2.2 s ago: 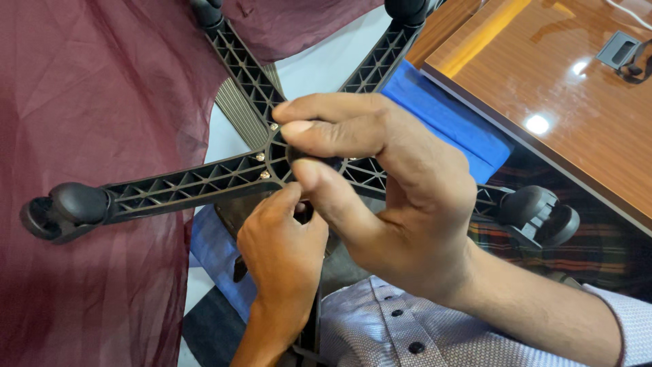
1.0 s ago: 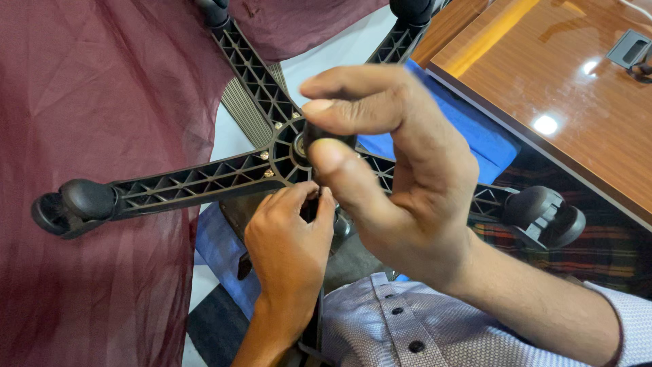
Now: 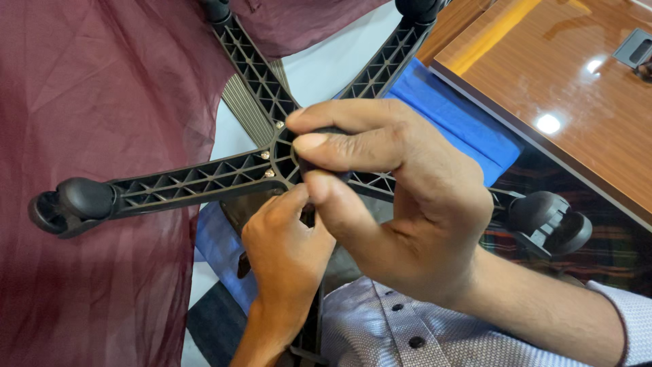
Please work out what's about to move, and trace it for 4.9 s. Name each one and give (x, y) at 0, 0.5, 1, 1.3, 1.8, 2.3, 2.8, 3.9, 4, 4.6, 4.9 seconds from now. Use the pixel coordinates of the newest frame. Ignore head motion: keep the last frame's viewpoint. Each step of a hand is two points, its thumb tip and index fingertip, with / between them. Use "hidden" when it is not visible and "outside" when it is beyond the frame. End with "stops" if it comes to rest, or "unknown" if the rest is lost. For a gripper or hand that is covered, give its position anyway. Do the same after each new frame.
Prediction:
black-handled screwdriver: (326, 173) (329, 163) (337, 170) (326, 165) (323, 169) (330, 173) (352, 138) (325, 158) (336, 167) (332, 169) (324, 172)
left hand: (335, 201)/(320, 200) (334, 203)/(318, 200) (332, 200)/(318, 204) (330, 196)/(317, 188) (340, 195)/(326, 193) (340, 198)/(328, 202) (333, 188)/(320, 181) (332, 198)/(317, 190) (332, 199)/(321, 195) (333, 203)/(314, 210) (330, 204)/(316, 201)
right hand: (303, 175)/(326, 150) (309, 161)/(322, 133) (306, 162)/(335, 144) (326, 166)/(341, 135) (338, 171)/(346, 143) (321, 180)/(332, 147) (345, 144)/(374, 109) (335, 147)/(341, 124) (312, 161)/(328, 137) (300, 161)/(325, 140) (310, 174)/(315, 149)

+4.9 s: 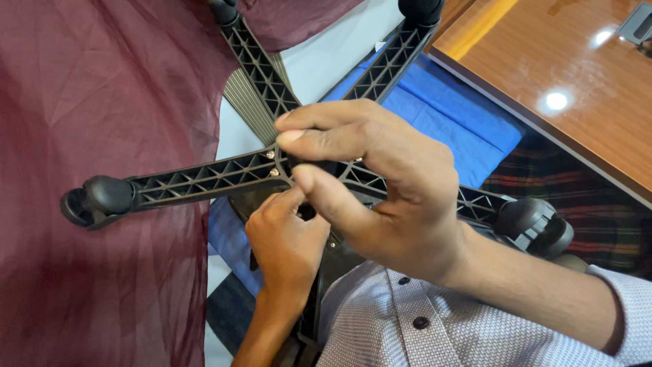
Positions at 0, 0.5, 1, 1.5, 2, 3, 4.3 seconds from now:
black-handled screwdriver: (318, 166) (320, 143) (311, 144) (304, 156) (325, 157) (314, 177) (322, 139)
right hand: (301, 168)/(304, 144) (327, 147)/(328, 112) (310, 163)/(311, 124) (266, 173)/(287, 136) (285, 159)/(307, 129) (267, 173)/(282, 150) (304, 144)/(310, 117)

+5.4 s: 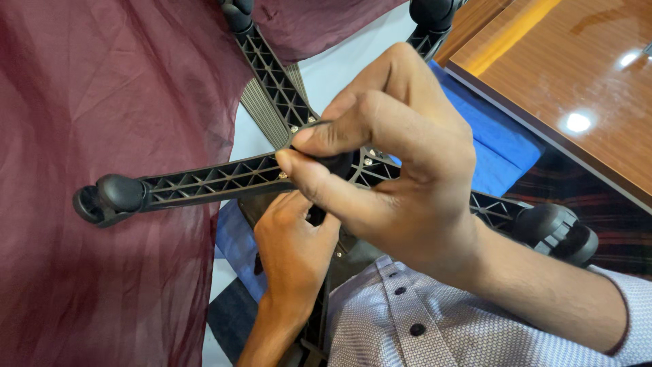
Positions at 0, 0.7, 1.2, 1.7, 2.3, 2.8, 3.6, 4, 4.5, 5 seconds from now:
black-handled screwdriver: (329, 163) (309, 131) (324, 154) (339, 158) (337, 161) (339, 171) (313, 174) (338, 154) (343, 131) (318, 158)
left hand: (339, 201)/(326, 198) (336, 196)/(327, 188) (337, 196)/(327, 195) (338, 194)/(327, 193) (338, 197)/(329, 192) (339, 203)/(328, 195) (340, 197)/(327, 193) (343, 196)/(334, 189) (338, 188)/(330, 184) (340, 195)/(329, 195)
right hand: (290, 155)/(309, 134) (299, 161)/(294, 108) (303, 176)/(321, 151) (301, 158)/(319, 132) (314, 166)/(335, 140) (320, 169)/(330, 154) (289, 190)/(285, 165) (301, 158)/(322, 134) (298, 121)/(329, 106) (277, 157)/(302, 131)

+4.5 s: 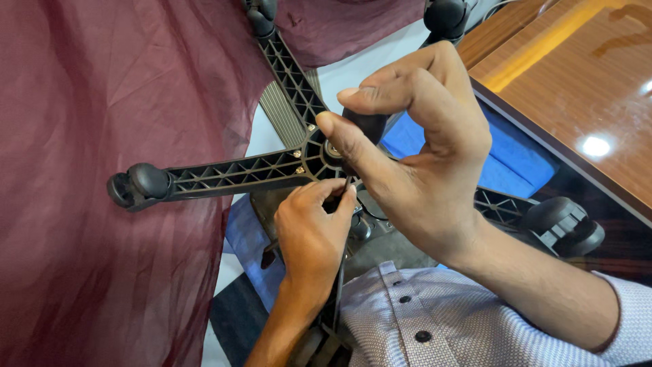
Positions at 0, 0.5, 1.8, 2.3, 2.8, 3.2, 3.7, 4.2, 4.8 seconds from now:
black-handled screwdriver: (363, 131) (338, 154) (366, 149) (373, 131) (368, 135) (366, 130) (359, 120) (367, 124) (355, 127)
right hand: (327, 116)/(357, 104) (305, 148)/(332, 124) (342, 138)/(360, 125) (346, 124)/(377, 113) (334, 130)/(361, 117) (338, 130)/(357, 134) (334, 125)/(338, 117) (334, 128)/(353, 112) (327, 142)/(338, 121)

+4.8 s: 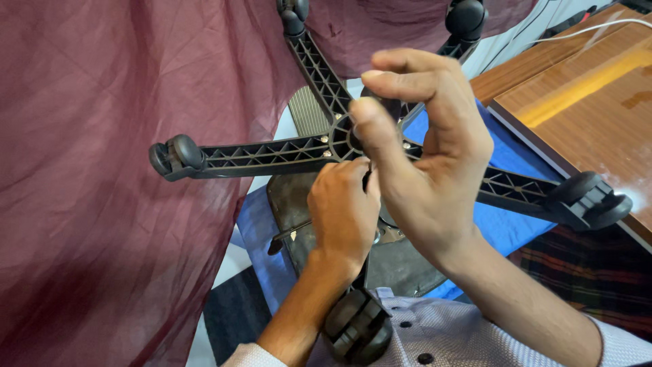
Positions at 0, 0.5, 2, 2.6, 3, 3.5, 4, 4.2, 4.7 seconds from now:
black-handled screwdriver: (383, 110) (375, 118) (392, 131) (389, 130) (398, 117) (378, 132) (367, 136) (384, 132) (381, 146)
right hand: (363, 109)/(377, 88) (377, 108)/(388, 89) (373, 119)/(397, 106) (377, 126)/(403, 112) (377, 113)/(411, 85) (384, 126)/(397, 100) (377, 134)/(392, 110) (367, 116)/(395, 102) (357, 125)/(390, 119)

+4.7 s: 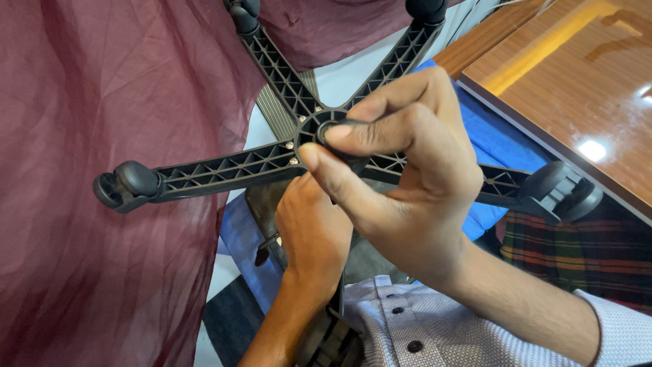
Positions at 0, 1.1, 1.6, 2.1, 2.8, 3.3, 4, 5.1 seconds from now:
black-handled screwdriver: (349, 159) (335, 142) (344, 136) (346, 133) (327, 173) (327, 152) (345, 146) (330, 158)
left hand: (346, 178)/(343, 177) (353, 175)/(342, 172) (348, 184)/(341, 187) (351, 178)/(343, 174) (349, 183)/(341, 188) (352, 184)/(342, 195) (348, 174)/(348, 174) (350, 171)/(349, 172)
right hand: (313, 147)/(346, 139) (340, 149)/(344, 127) (313, 140)/(342, 115) (349, 138)/(356, 113) (306, 178)/(312, 156) (304, 154)/(319, 127) (323, 145)/(351, 123) (304, 152)/(322, 130)

